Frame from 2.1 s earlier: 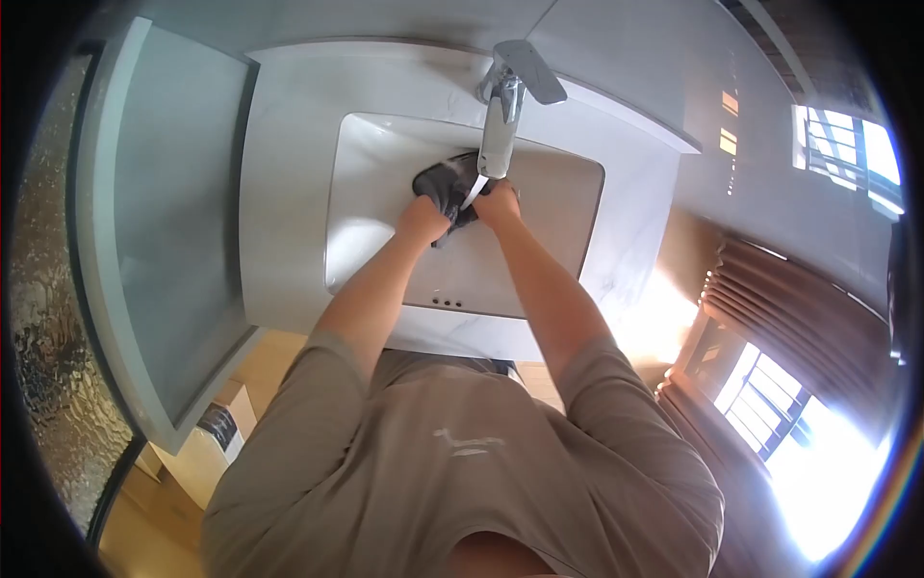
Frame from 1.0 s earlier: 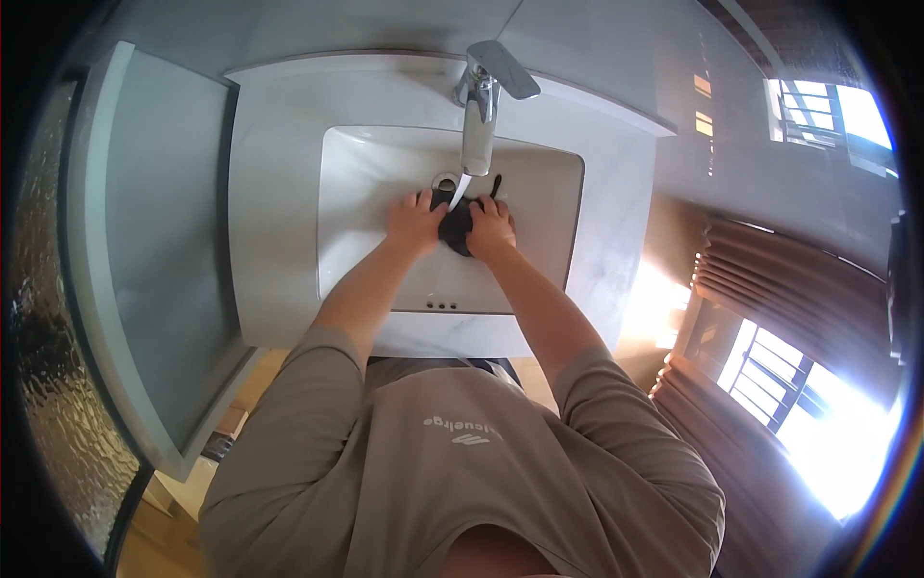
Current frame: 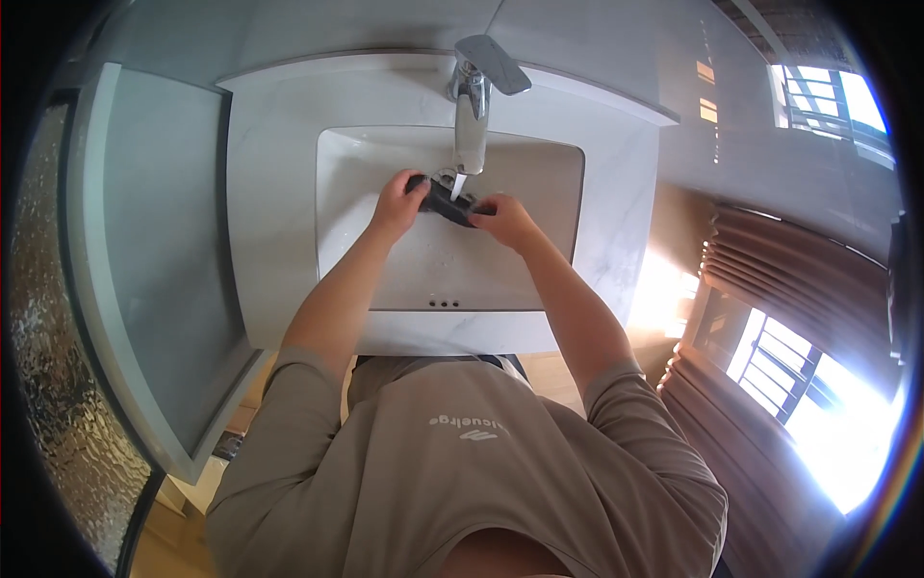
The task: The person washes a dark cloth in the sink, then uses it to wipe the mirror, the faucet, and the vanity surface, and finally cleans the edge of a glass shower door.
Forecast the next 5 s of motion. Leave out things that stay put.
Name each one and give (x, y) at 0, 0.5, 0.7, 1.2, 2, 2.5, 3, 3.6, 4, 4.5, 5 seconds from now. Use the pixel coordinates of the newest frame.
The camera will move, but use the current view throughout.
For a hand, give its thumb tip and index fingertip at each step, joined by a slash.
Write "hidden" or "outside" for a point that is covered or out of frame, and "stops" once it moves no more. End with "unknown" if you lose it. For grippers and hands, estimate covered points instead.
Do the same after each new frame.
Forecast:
dark gray cleaning cloth: (449, 204) (446, 198) (437, 207) (437, 212) (418, 223) (438, 220) (457, 215) (420, 207) (437, 216) (452, 206) (450, 205)
left hand: (422, 184)/(422, 179) (409, 192)/(405, 173) (417, 209)/(423, 191) (430, 184)/(442, 187) (424, 180)/(436, 187) (425, 233)/(426, 210) (425, 205)/(429, 186) (420, 173)/(437, 177) (436, 223)/(422, 194) (438, 197)/(447, 196) (438, 212)/(434, 204)
right hand: (469, 216)/(479, 207) (476, 198)/(496, 174) (453, 217)/(456, 196) (446, 205)/(456, 210) (424, 212)/(428, 204) (447, 211)/(453, 193) (472, 211)/(478, 197) (430, 206)/(430, 197) (443, 219)/(451, 199) (464, 194)/(461, 202) (468, 200)/(473, 198)

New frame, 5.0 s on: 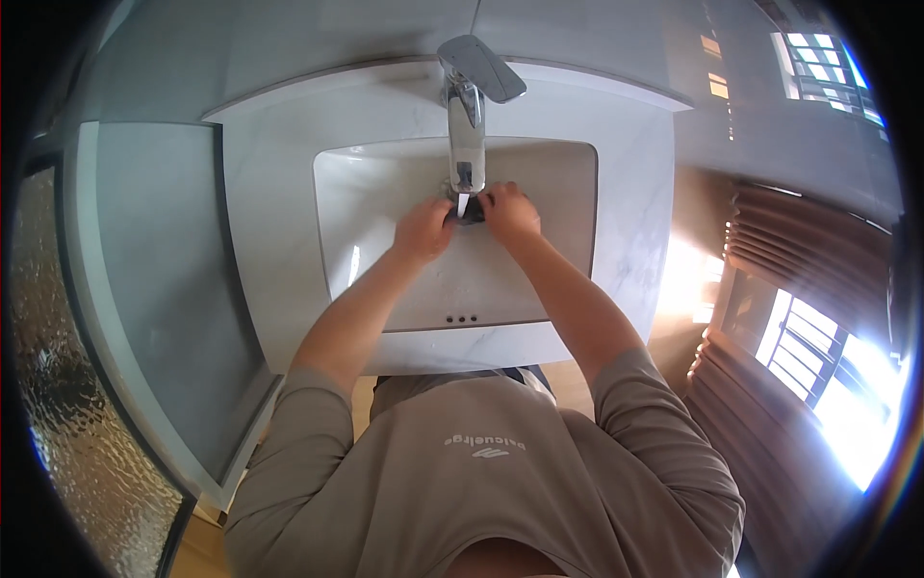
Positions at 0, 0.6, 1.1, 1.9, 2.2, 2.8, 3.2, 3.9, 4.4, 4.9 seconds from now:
dark gray cleaning cloth: (466, 211) (452, 224) (489, 193) (482, 210) (479, 216) (474, 219) (471, 220) (464, 214) (436, 233) (487, 290)
chrome faucet lever: (482, 68) (482, 68) (482, 68) (482, 68) (482, 68) (482, 68) (482, 68) (482, 68) (480, 81) (483, 91)
left hand: (454, 220)/(450, 211) (450, 240)/(450, 216) (499, 215)/(499, 200) (474, 224)/(465, 210) (477, 232)/(475, 216) (463, 213)/(467, 205) (461, 222)/(464, 215) (456, 223)/(458, 218) (427, 260)/(413, 239) (485, 304)/(477, 281)
right hand: (484, 205)/(489, 202) (463, 233)/(460, 215) (498, 204)/(490, 178) (474, 228)/(478, 211) (476, 227)/(489, 208) (467, 219)/(473, 212) (470, 232)/(481, 210) (473, 223)/(478, 217) (481, 154)/(500, 75) (484, 305)/(469, 238)

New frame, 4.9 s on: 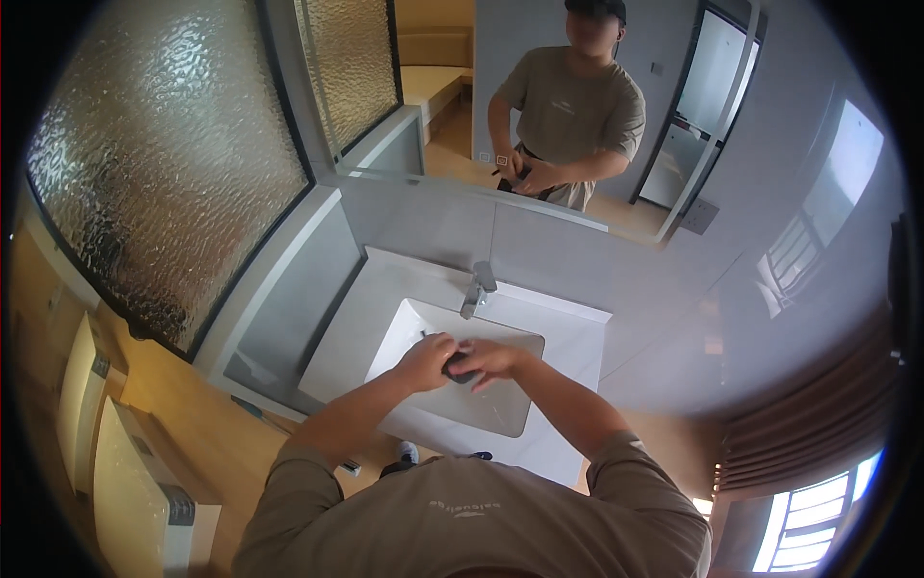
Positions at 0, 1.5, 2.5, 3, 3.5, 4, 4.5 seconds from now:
dark gray cleaning cloth: (459, 367) (461, 313) (530, 198) (447, 173) (382, 61) (367, 58) (356, 73)
left hand: (455, 373)/(456, 356) (407, 336)/(416, 315) (417, 198)/(409, 194) (362, 133)/(348, 103) (372, 200)/(361, 162) (372, 201)/(353, 165) (374, 205)/(353, 169)
right hand: (455, 363)/(460, 346) (474, 296)/(481, 283) (562, 181)/(553, 171) (441, 186)/(430, 170) (368, 89)/(362, 67) (359, 85)/(348, 61) (349, 92)/(344, 77)

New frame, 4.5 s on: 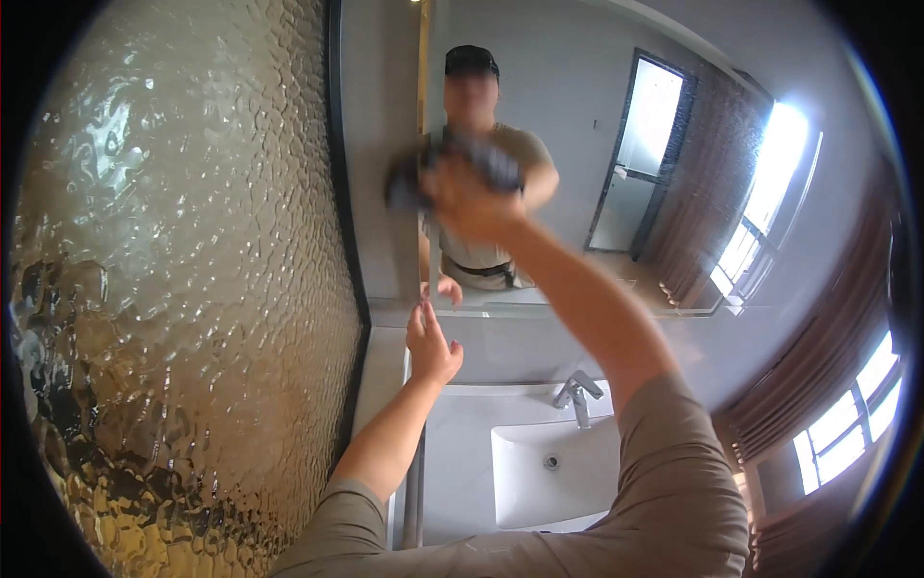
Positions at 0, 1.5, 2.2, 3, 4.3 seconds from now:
dark gray cleaning cloth: (455, 176) (464, 270) (485, 293) (576, 285) (724, 234)
left hand: (454, 342)/(427, 303) (482, 342)/(465, 303) (460, 330)/(440, 296) (505, 353)/(513, 315) (617, 347)/(638, 307)
right hand: (443, 202)/(435, 180) (451, 303)/(450, 290) (468, 318)/(466, 308) (553, 304)/(565, 284) (706, 249)/(719, 225)

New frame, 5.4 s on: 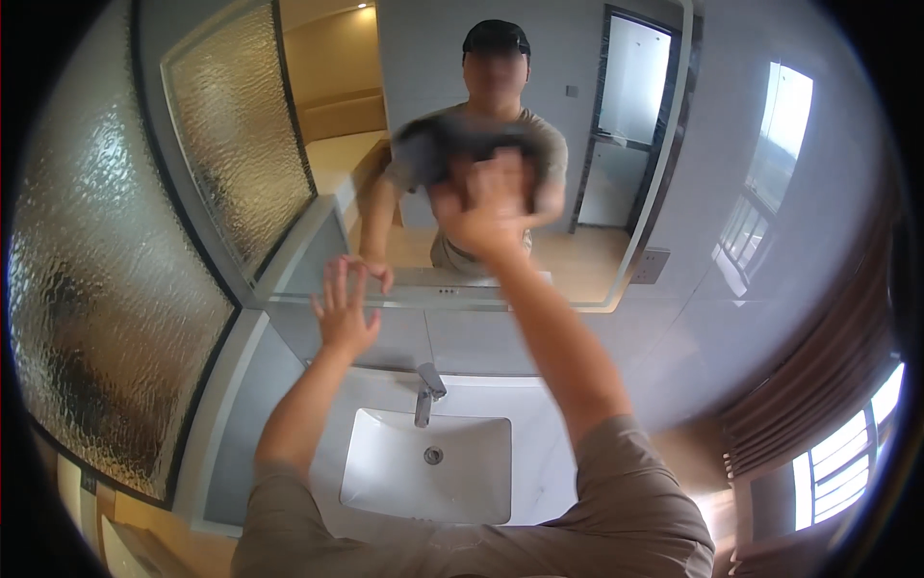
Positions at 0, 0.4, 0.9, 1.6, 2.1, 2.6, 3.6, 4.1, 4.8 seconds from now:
dark gray cleaning cloth: (471, 160) (546, 160) (400, 287) (289, 277) (488, 267) (662, 163) (580, 301) (586, 258) (525, 179)
left hand: (387, 317)/(369, 270) (432, 346)/(416, 299) (349, 438)/(320, 413) (283, 331)/(245, 307) (335, 331)/(302, 299) (375, 332)/(348, 295) (439, 442)/(445, 407) (365, 549)/(341, 532) (332, 544)/(317, 530)
right hand: (449, 200)/(463, 172) (497, 169)/(527, 134) (410, 313)/(403, 297) (289, 300)/(278, 287) (472, 296)/(477, 272) (630, 185)/(669, 153) (564, 316)/(570, 298) (567, 264)/(583, 233) (542, 198)/(555, 192)

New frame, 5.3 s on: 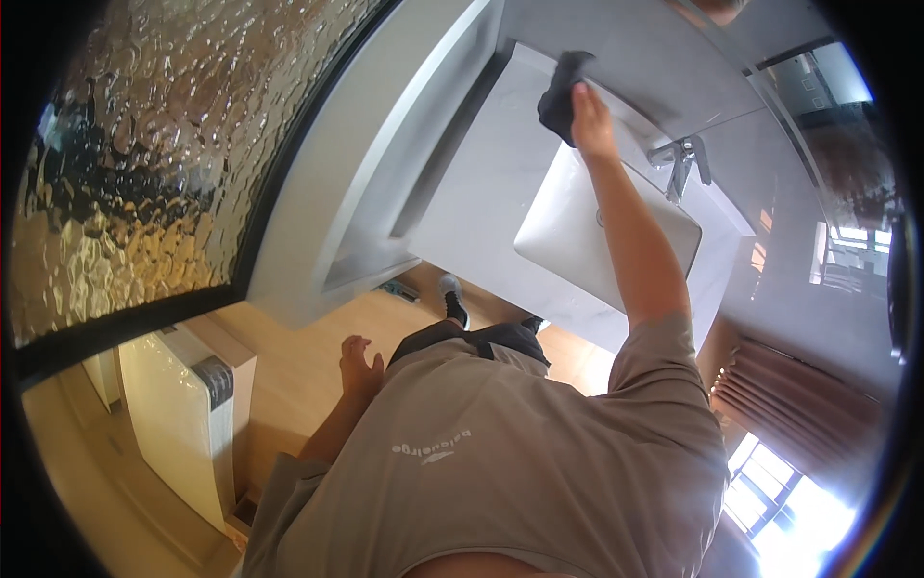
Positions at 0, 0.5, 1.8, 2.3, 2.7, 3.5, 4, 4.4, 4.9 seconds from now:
dark gray cleaning cloth: (564, 98) (456, 235) (613, 328) (599, 309) (507, 259) (547, 253) (655, 253) (635, 264) (546, 194)
left hand: (378, 357)/(369, 343) (411, 340)/(407, 324) (617, 381)/(627, 332) (554, 320)/(546, 285) (504, 306)/(499, 263) (482, 275)/(486, 240) (489, 301)/(481, 269) (493, 299)/(481, 268) (453, 300)/(442, 265)
right hand: (578, 90)/(563, 87) (445, 259)/(444, 227) (595, 345)/(613, 321) (584, 310)/(594, 293) (496, 251)/(510, 235) (537, 261)/(546, 237) (645, 261)/(655, 238) (619, 272)/(634, 251) (540, 184)/(551, 177)

